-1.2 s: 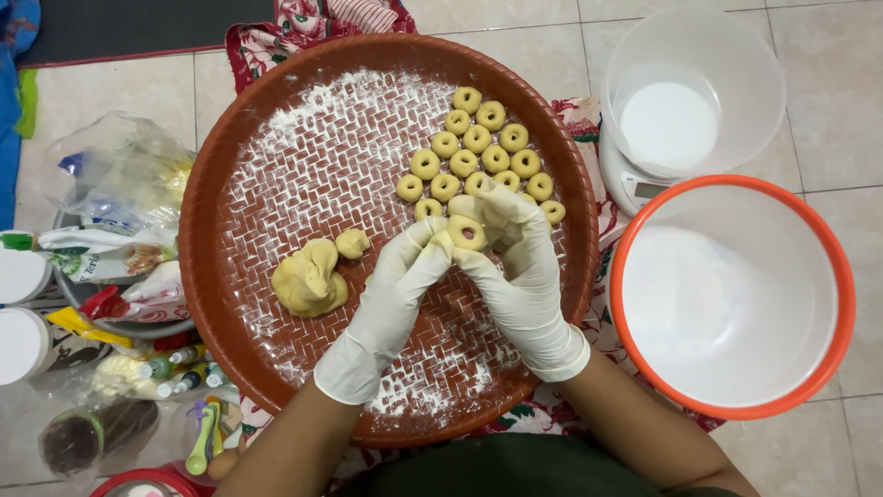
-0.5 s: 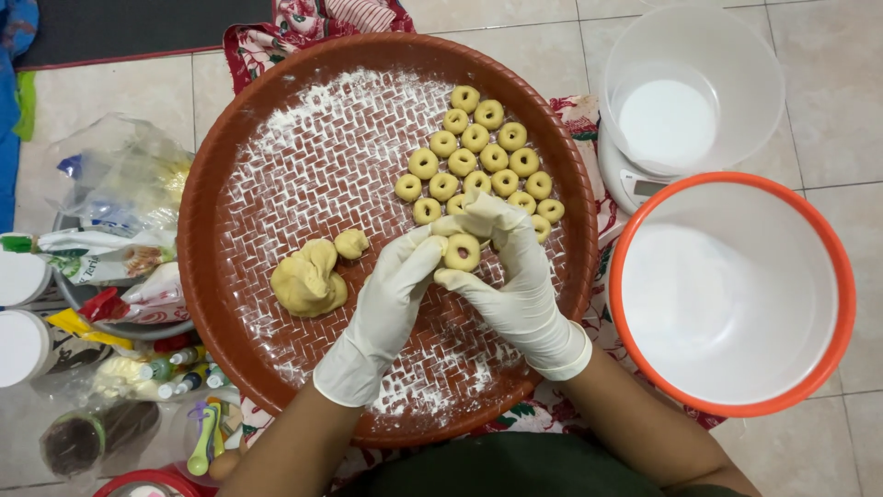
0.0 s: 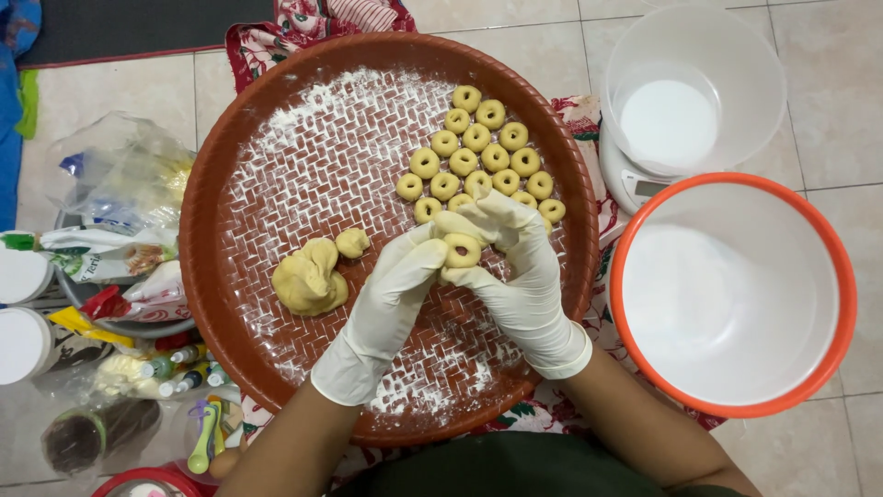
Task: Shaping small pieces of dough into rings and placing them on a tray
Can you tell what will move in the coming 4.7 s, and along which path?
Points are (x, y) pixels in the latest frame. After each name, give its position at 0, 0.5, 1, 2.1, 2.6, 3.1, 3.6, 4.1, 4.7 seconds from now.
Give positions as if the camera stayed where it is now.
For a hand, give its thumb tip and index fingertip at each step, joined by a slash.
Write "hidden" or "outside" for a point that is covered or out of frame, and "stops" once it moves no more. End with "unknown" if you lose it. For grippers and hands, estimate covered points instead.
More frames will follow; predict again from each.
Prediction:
left hand: (446, 237)/(481, 228) (467, 240)/(474, 233) (478, 247)/(476, 241) (433, 226)/(451, 240) (442, 222)/(459, 240) (443, 208)/(476, 225) (453, 239)/(469, 241) (443, 232)/(470, 238) (432, 226)/(454, 229)
right hand: (442, 267)/(488, 195) (460, 266)/(499, 184) (475, 258)/(488, 207) (491, 235)/(504, 202) (463, 262)/(502, 211) (437, 277)/(488, 212) (460, 257)/(499, 197) (447, 271)/(499, 195) (445, 273)/(488, 203)

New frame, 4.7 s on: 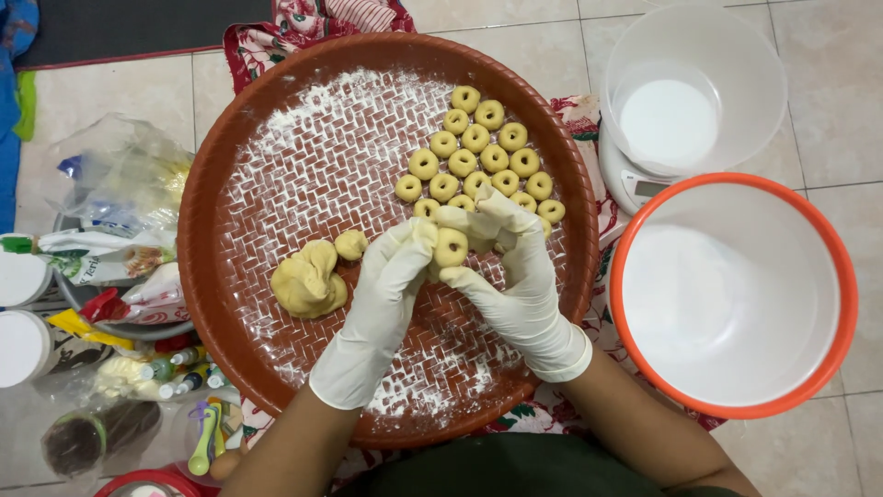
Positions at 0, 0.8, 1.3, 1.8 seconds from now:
small yellow dough ring: (450, 247) (410, 197) hidden hidden
left hand: (430, 226)/(452, 229) (415, 205)/(425, 214) (531, 261)/(520, 249) (535, 265)/(549, 234)
right hand: (443, 273)/(486, 204) (445, 252)/(471, 241) (403, 310)/(424, 317) (417, 296)/(435, 310)

